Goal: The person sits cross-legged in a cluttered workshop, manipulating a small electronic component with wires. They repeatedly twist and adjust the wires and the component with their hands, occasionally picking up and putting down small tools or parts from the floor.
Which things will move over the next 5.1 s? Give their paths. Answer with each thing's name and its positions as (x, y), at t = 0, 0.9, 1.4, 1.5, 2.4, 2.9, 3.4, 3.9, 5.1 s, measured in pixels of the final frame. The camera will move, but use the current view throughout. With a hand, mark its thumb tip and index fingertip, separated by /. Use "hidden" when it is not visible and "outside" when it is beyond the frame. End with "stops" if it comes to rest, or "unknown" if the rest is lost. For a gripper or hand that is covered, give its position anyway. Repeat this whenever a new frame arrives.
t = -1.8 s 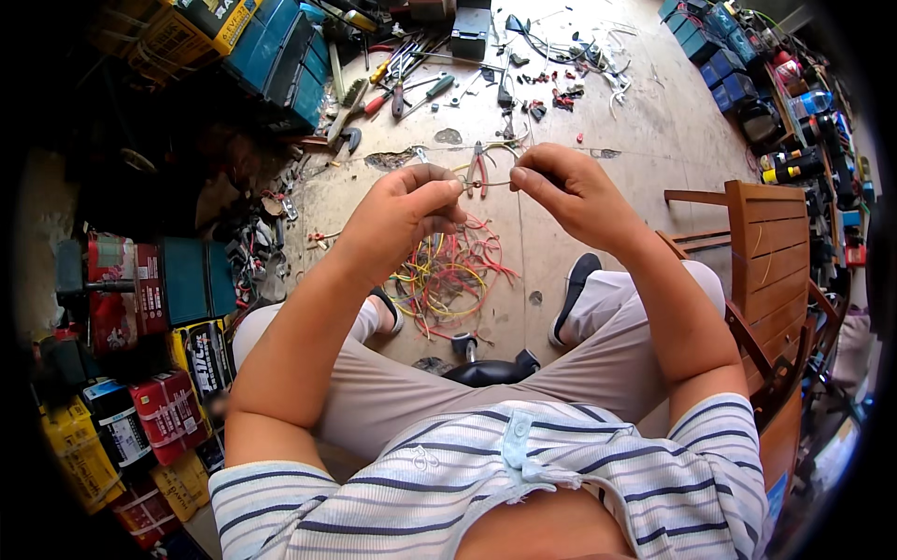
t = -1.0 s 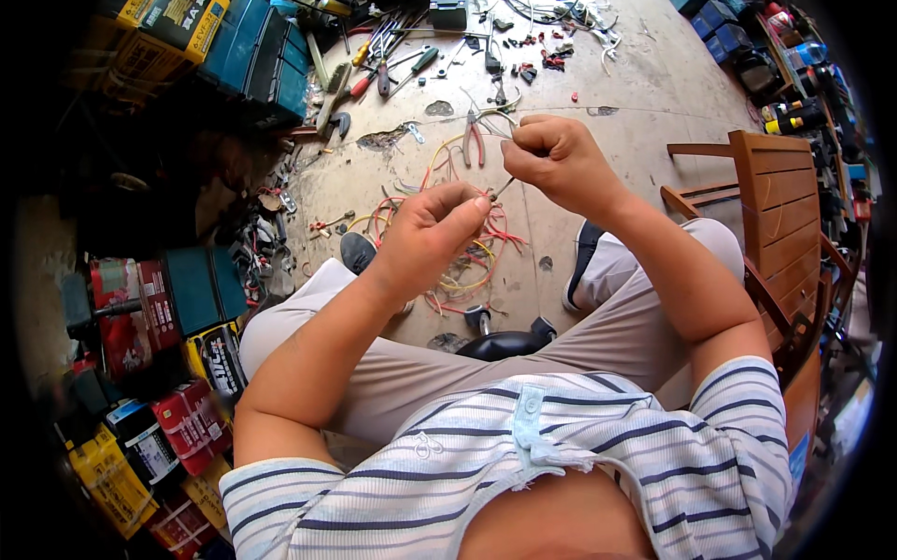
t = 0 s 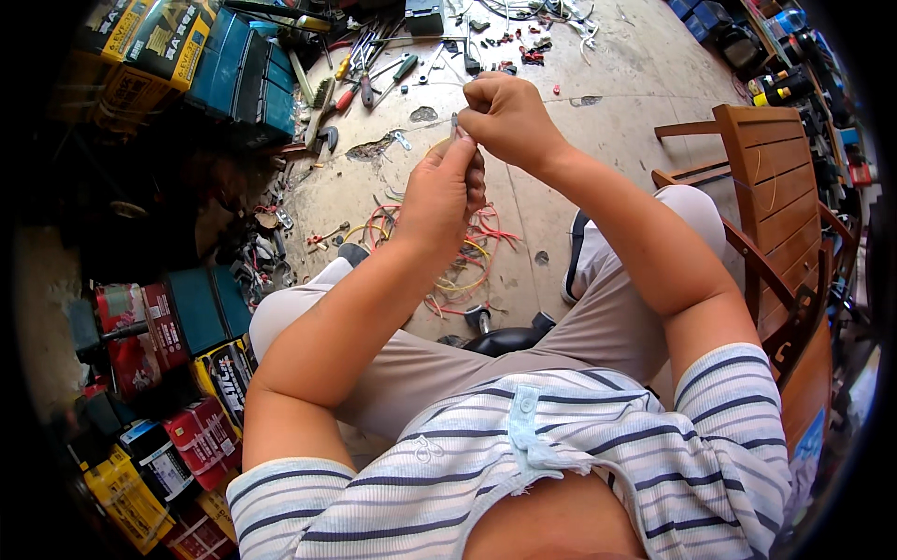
small component with looped grey wires: (460, 130) (462, 102) (407, 137) (409, 149) (572, 22) (482, 110) (483, 116) (486, 116) (462, 99)
left hand: (471, 138)/(470, 159) (442, 109)/(456, 110) (363, 92)/(375, 89) (369, 96)/(382, 93) (443, 185)/(456, 193) (456, 131)/(463, 124) (471, 128)/(474, 129) (473, 131)/(478, 134) (455, 94)/(457, 95)
right hand: (465, 111)/(491, 114) (471, 85)/(490, 110) (443, 174)/(459, 183) (448, 194)/(459, 200) (587, 4)/(583, 13) (491, 82)/(497, 91) (488, 94)/(497, 101) (500, 80)/(506, 95) (469, 100)/(468, 107)

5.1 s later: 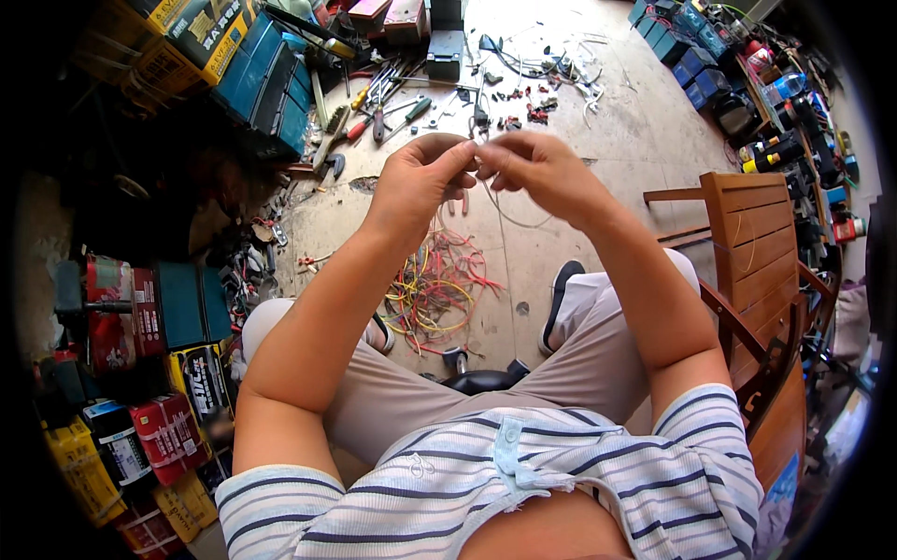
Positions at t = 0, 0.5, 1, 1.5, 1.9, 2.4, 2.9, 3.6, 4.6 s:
small component with looped grey wires: (476, 151) (460, 155) (470, 122) (456, 122) (464, 129) (457, 137) (453, 132) (452, 130) (448, 141)
left hand: (471, 145)/(472, 146) (442, 139)/(446, 146) (419, 95)/(422, 94) (409, 90)/(414, 90) (425, 88)/(430, 86) (419, 90)/(426, 90) (405, 90)/(411, 92) stops
right hand: (483, 153)/(479, 159) (485, 167)/(487, 169) (494, 144)/(500, 148) (478, 152)/(465, 165) (484, 158)/(472, 177) (474, 166)/(463, 186) (479, 160)/(463, 173) (494, 147)/(477, 160) (470, 175)/(457, 183)

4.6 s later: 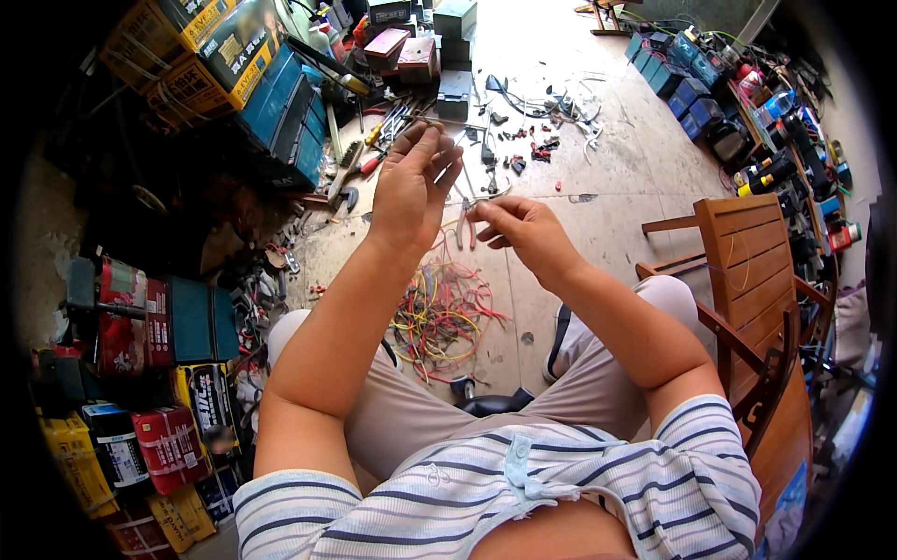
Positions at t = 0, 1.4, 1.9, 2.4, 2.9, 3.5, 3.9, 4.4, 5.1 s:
small component with looped grey wires: (465, 176) (483, 181) (493, 192) (485, 209) (482, 232) (482, 238) (483, 243) (468, 233) (481, 243)
thin brownish wire strand: hidden (738, 272) (738, 272) (738, 272) (738, 272) (755, 269) (779, 261) hidden hidden
left hand: (428, 132)/(432, 130) (477, 183)/(472, 187) (484, 190)/(482, 192) (475, 219)/(471, 216) (474, 239)/(471, 240) (472, 244)/(471, 245) (474, 250)/(473, 252) (462, 240)/(463, 243) (479, 247)/(481, 254)
right hand: (484, 208)/(472, 215) (498, 186)/(500, 179) (506, 188)/(506, 187) (689, 184)/(684, 182) (731, 284)/(733, 276) (751, 267)/(750, 268) (787, 245)/(785, 247) (722, 218)/(727, 218) (792, 243)/(789, 251)

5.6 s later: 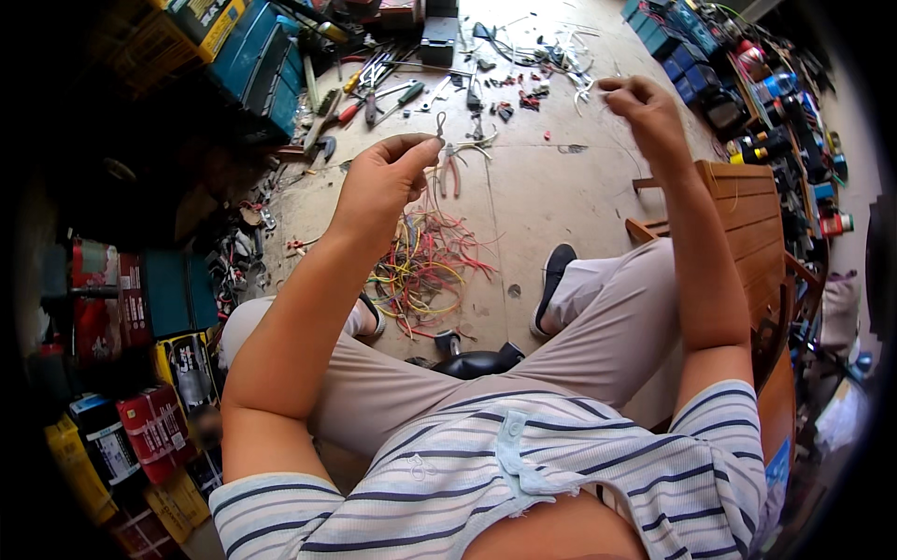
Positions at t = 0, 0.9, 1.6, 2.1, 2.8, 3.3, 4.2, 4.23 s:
small component with looped grey wires: (440, 132) (454, 133) (460, 141) (456, 142) (466, 136) (492, 136) (503, 138) (503, 138)
thin brownish wire strand: (617, 137) (508, 229) (509, 226) (511, 240) stops
left hand: (436, 146)/(438, 145) (450, 151)/(450, 147) (454, 160)/(452, 157) (454, 159)/(449, 156) (461, 152)/(458, 151) (485, 154)/(477, 150) (497, 156)/(488, 152) (496, 156)/(488, 152)
right hand: (610, 89)/(610, 99) (474, 141)/(466, 150) (471, 147)/(462, 148) (477, 144)/(462, 148) (484, 148)/(469, 154) (507, 144)/(500, 165) (509, 159)/(507, 166) (508, 160)/(507, 166)

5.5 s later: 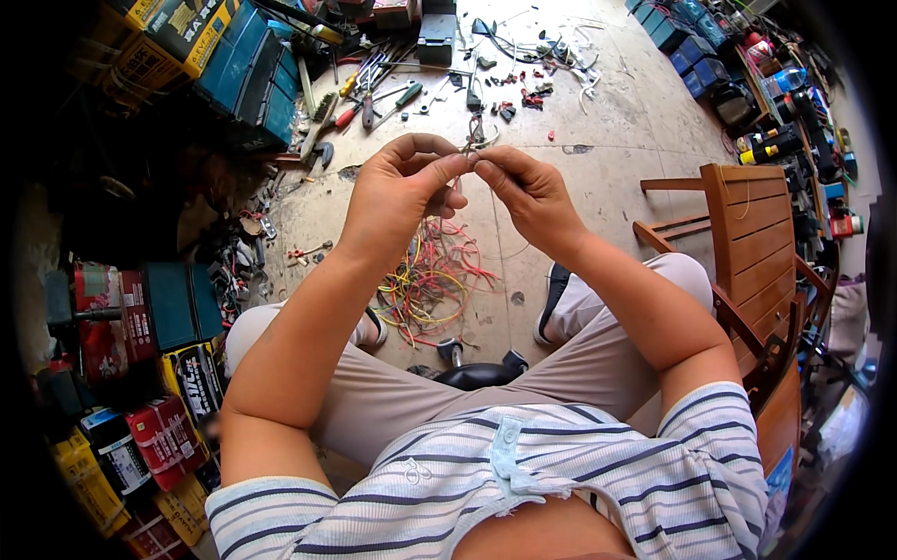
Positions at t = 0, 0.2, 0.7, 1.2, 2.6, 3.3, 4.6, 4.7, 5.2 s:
small component with looped grey wires: (472, 146) (473, 144) (484, 149) (484, 152) (458, 144) (454, 138) (466, 150) stops
thin brownish wire strand: (505, 245) (514, 262) (516, 270) hidden hidden hidden hidden hidden hidden
left hand: (460, 158)/(455, 154) (459, 158)/(456, 159) (466, 168)/(468, 159) (473, 175)/(472, 165) (423, 149)/(419, 158) (411, 151)/(408, 158) (461, 158)/(461, 164) stops
right hand: (483, 170)/(470, 167) (483, 167)/(464, 169) (480, 171)/(473, 182) (486, 168)/(487, 186) (540, 107)/(510, 116) (566, 100)/(534, 93) (496, 149)/(495, 165) (503, 141)/(496, 167) (489, 150)/(487, 162)

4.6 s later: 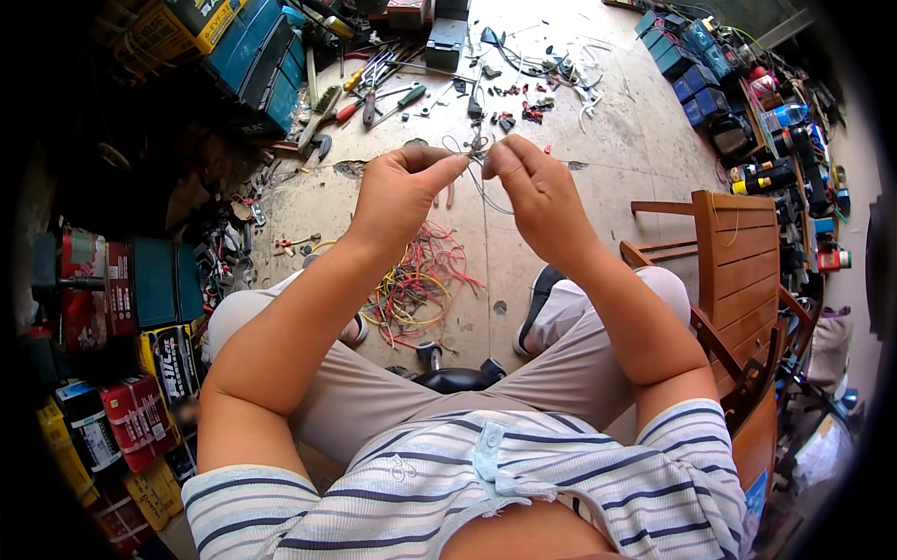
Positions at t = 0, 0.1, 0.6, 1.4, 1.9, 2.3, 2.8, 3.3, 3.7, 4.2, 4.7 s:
small component with looped grey wires: (469, 154) (471, 154) (471, 153) (471, 155) (473, 156) (476, 163) (477, 172) (465, 169) (460, 155) (447, 150) (467, 158)
left hand: (464, 161)/(462, 167) (465, 161)/(463, 166) (466, 159)/(462, 168) (466, 164)/(462, 173) (464, 164)/(460, 174) (473, 181)/(472, 178) (472, 189)/(472, 183) (461, 179)/(457, 183) (453, 162)/(447, 167) (445, 149)/(434, 156) (455, 162)/(448, 170)
right hand: (500, 155)/(496, 171) (507, 148)/(497, 173) (493, 156)/(489, 168) (482, 171)/(494, 174) (483, 177)/(502, 184) (494, 165)/(495, 170) (490, 180)/(476, 179) (501, 162)/(477, 156) (503, 164)/(483, 164) (467, 192)/(489, 170) (488, 167)/(489, 187)

